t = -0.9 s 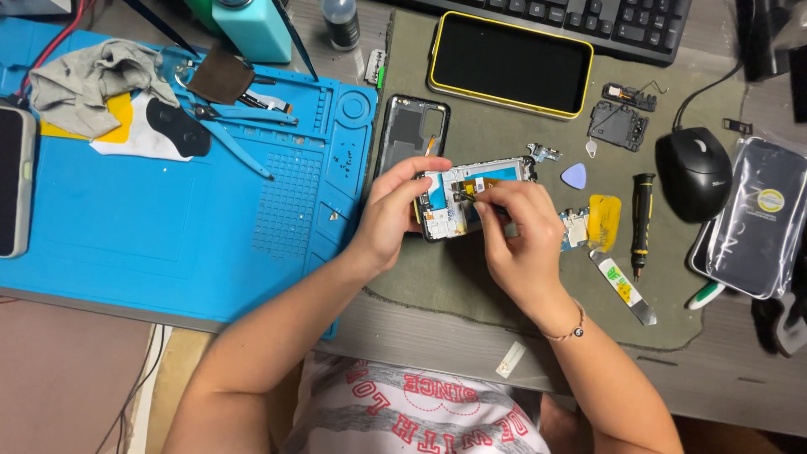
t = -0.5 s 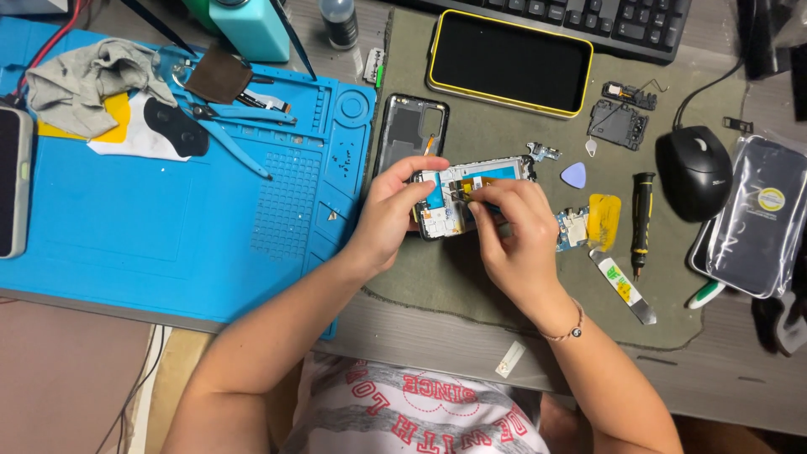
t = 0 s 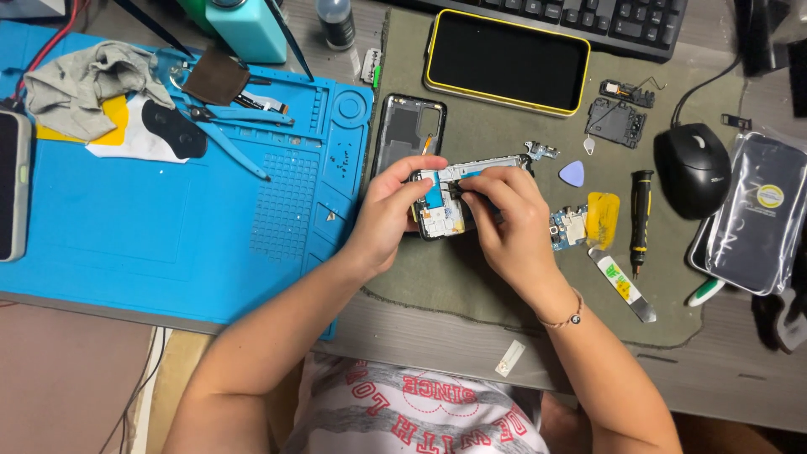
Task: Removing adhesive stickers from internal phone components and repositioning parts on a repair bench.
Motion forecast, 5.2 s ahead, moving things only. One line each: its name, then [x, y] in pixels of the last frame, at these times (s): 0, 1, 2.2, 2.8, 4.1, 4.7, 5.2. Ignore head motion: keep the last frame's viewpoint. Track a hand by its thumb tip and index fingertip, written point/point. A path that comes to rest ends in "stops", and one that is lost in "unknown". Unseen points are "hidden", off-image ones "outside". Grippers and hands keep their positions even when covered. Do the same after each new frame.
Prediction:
left hand: [428, 181]/[441, 160] [432, 180]/[445, 161] [415, 168]/[443, 160] [414, 168]/[440, 160] [430, 182]/[444, 161] stops
right hand: [469, 192]/[463, 183] [463, 187]/[451, 183] [468, 187]/[460, 184] [469, 186]/[460, 184] [466, 203]/[455, 196] stops

